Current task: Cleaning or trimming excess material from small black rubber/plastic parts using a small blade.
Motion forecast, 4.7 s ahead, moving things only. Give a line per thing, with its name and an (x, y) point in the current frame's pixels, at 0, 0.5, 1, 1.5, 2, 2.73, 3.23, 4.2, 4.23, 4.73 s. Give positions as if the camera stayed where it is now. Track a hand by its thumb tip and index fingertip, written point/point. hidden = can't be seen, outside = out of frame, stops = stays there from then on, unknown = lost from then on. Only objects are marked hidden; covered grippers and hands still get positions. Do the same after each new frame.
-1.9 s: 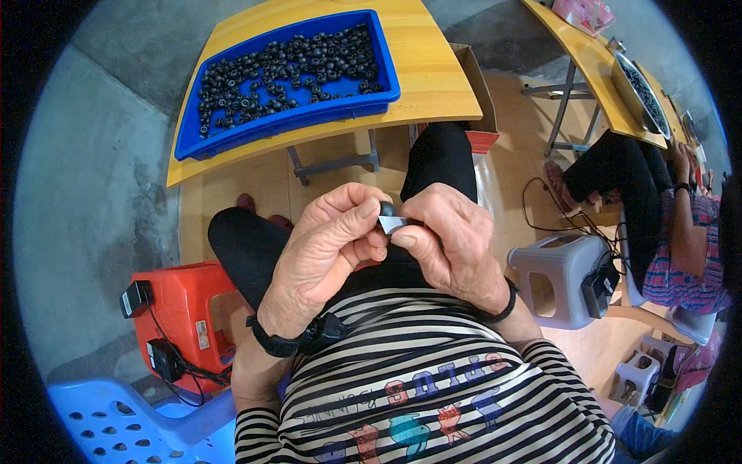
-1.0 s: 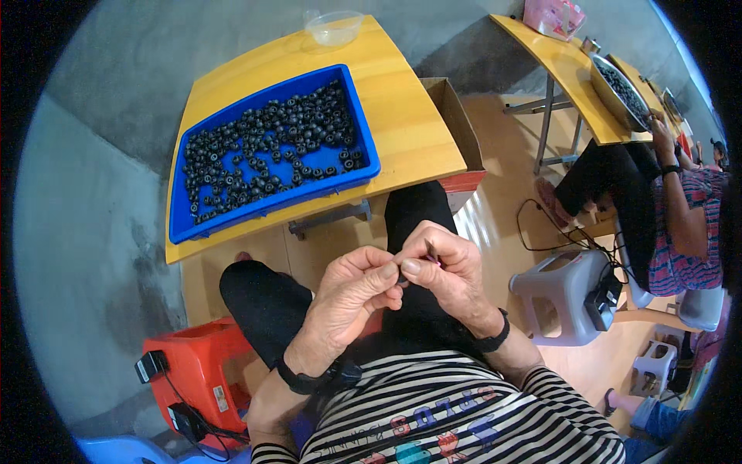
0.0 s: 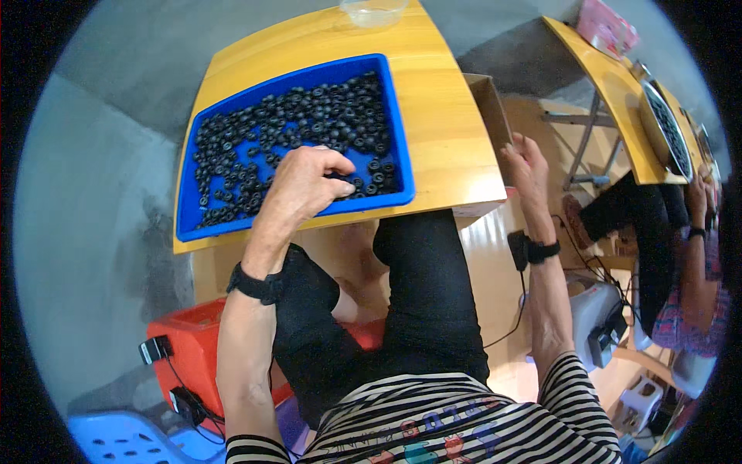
small blade with pink handle: (546, 247) (554, 238) (526, 298) (438, 418) (457, 424) (458, 441) (448, 435) (385, 431) (386, 430) (386, 422)
small black rubber cap: hidden hidden (315, 284) (384, 398) (373, 407) (379, 436) (354, 431) (359, 424) stops
left hand: (343, 186)/(344, 167) (345, 174)/(338, 167) (279, 269)/(322, 260) (350, 406)/(384, 377) (336, 402)/(347, 379) (355, 431)/(362, 409) (328, 433)/(340, 414) (330, 425)/(344, 404) (331, 426)/(345, 405) (336, 425)/(344, 403)
right hand: (507, 147)/(511, 139) (532, 234)/(526, 221) (477, 366)/(482, 336) (384, 395)/(403, 390) (389, 421)/(377, 418) (380, 445)/(381, 437) (385, 450)/(401, 413) (368, 445)/(390, 421) (368, 444)/(391, 420) (371, 438)/(395, 415)

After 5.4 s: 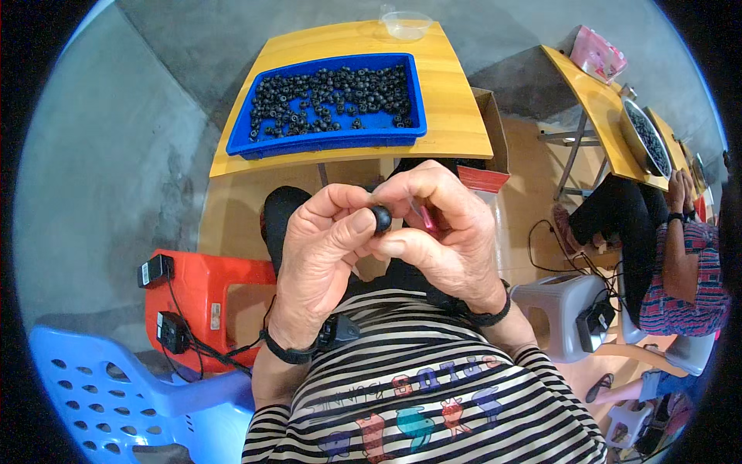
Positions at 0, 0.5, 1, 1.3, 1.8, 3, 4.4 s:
small blade with pink handle: (422, 216) (441, 196) (434, 218) (437, 215) (407, 245) (395, 232) (435, 200)
small black rubber cap: (380, 218) (377, 219) (385, 222) (377, 226) (369, 223) (374, 218) (396, 208)
left hand: (360, 212)/(366, 200) (352, 211)/(364, 203) (361, 211)/(373, 204) (353, 215)/(366, 209) (344, 215)/(359, 205) (349, 210)/(360, 203) (383, 202)/(385, 200)
right hand: (382, 236)/(391, 203) (394, 211)/(396, 201) (386, 233)/(399, 208) (388, 221)/(393, 205) (384, 274)/(399, 232) (376, 249)/(398, 229) (404, 201)/(404, 198)

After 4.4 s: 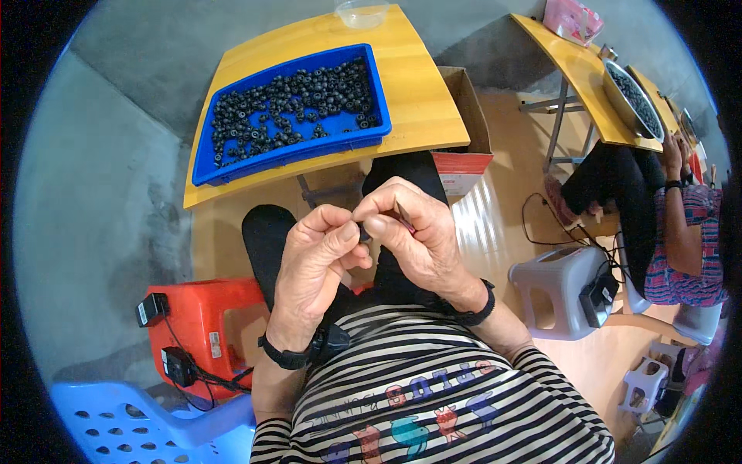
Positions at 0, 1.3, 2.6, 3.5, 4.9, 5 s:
small blade with pink handle: (403, 215) hidden (350, 109) (349, 118) (304, 109) (306, 112)
small black rubber cap: (363, 230) (419, 155) hidden hidden hidden hidden
small black rubber cap: hidden hidden (315, 119) (314, 124) (283, 130) (282, 131)
left hand: (348, 225)/(351, 221) (377, 167)/(385, 163) (319, 121)/(313, 99) (307, 122)/(318, 119) (278, 134)/(291, 129) (277, 134)/(290, 129)
right hand: (369, 222)/(369, 218) (426, 154)/(428, 144) (322, 123)/(321, 111) (320, 130)/(314, 112) (285, 123)/(284, 112) (284, 128)/(283, 117)

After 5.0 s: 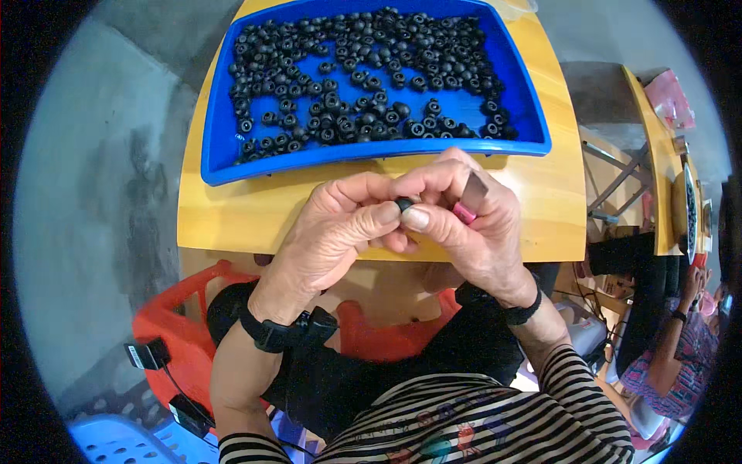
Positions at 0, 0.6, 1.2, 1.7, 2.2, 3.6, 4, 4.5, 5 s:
small blade with pink handle: (470, 202) (447, 208) (475, 196) (442, 242) (403, 253) (405, 241) (404, 240) (436, 191) (439, 230)
small black rubber cap: (402, 205) (384, 224) (414, 221) (382, 225) (387, 228) (391, 229) (389, 229) (392, 240) (405, 241)
left hand: (390, 207)/(409, 192) (370, 214)/(389, 205) (401, 216)/(413, 204) (362, 218)/(384, 204) (368, 221)/(384, 208) (369, 222)/(386, 216) (373, 224)/(384, 218) (374, 235)/(388, 227) (385, 229)/(400, 223)
right hand: (415, 210)/(412, 178) (389, 224)/(385, 212) (423, 214)/(420, 210) (425, 270)/(419, 225) (401, 271)/(409, 247) (399, 260)/(411, 239) (399, 258)/(411, 244) (423, 209)/(429, 213) (408, 250)/(411, 232)

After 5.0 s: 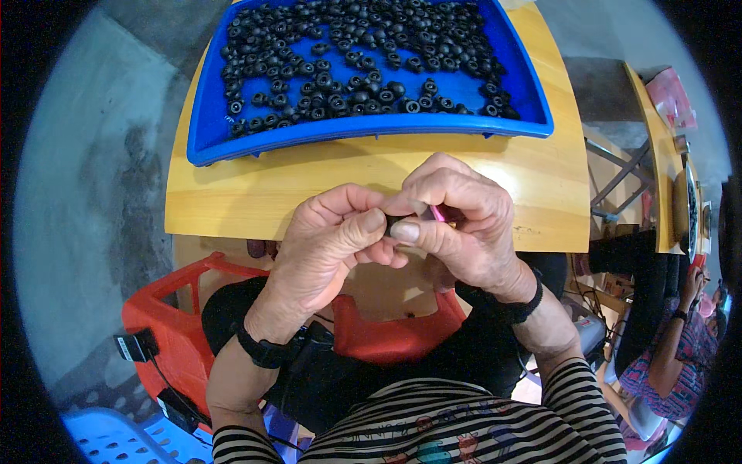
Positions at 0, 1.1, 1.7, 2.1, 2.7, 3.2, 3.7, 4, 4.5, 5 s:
small blade with pink handle: (430, 212) (445, 208) (447, 196) (412, 226) (402, 227) (402, 228) (400, 225) (395, 224) (425, 180) (433, 201)
small black rubber cap: (393, 225) (390, 212) (383, 211) (369, 208) (379, 214) (380, 216) (379, 215) (378, 212) (375, 218) (403, 218)
left hand: (371, 211)/(389, 207) (367, 203)/(393, 202) (357, 196)/(385, 211) (345, 193)/(375, 203) (353, 198)/(380, 206) (355, 203)/(382, 211) (354, 201)/(384, 209) (355, 202)/(386, 206) (353, 204)/(386, 215) (390, 203)/(415, 212)
right hand: (396, 234)/(400, 215) (399, 215)/(401, 206) (404, 214)/(404, 192) (405, 243)/(411, 219) (394, 245)/(407, 222) (393, 246)/(406, 223) (393, 240)/(405, 221) (391, 236)/(400, 222) (417, 188)/(421, 180) (414, 220)/(415, 213)

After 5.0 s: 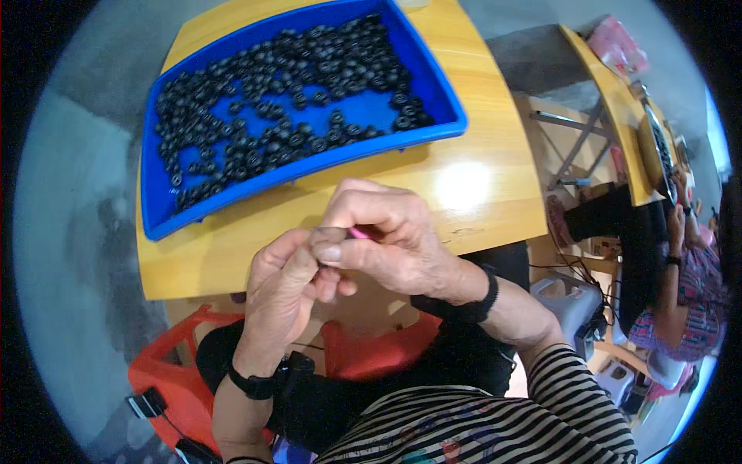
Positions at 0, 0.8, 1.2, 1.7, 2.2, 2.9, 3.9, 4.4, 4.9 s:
small blade with pink handle: (343, 234) (572, 112) (650, 131) (347, 173) (364, 211) (386, 198) (399, 187) (396, 185) (406, 192)
small black rubber cap: hidden hidden hidden hidden (293, 196) (306, 205) (330, 226) (328, 219) (337, 224)
left hand: (305, 245)/(339, 244) (292, 138)/(293, 135) (295, 144)/(289, 137) (302, 155)/(298, 147) (275, 191)/(280, 159) (280, 196)/(298, 171) (316, 223)/(329, 202) (306, 220)/(319, 197) (316, 227)/(328, 204)
right hand: (327, 256)/(330, 249) (564, 118)/(562, 122) (614, 128)/(577, 99) (305, 205)/(309, 211) (309, 237)/(313, 211) (317, 206)/(307, 191) (339, 220)/(332, 213) (340, 207)/(324, 196) (342, 219)/(335, 201)

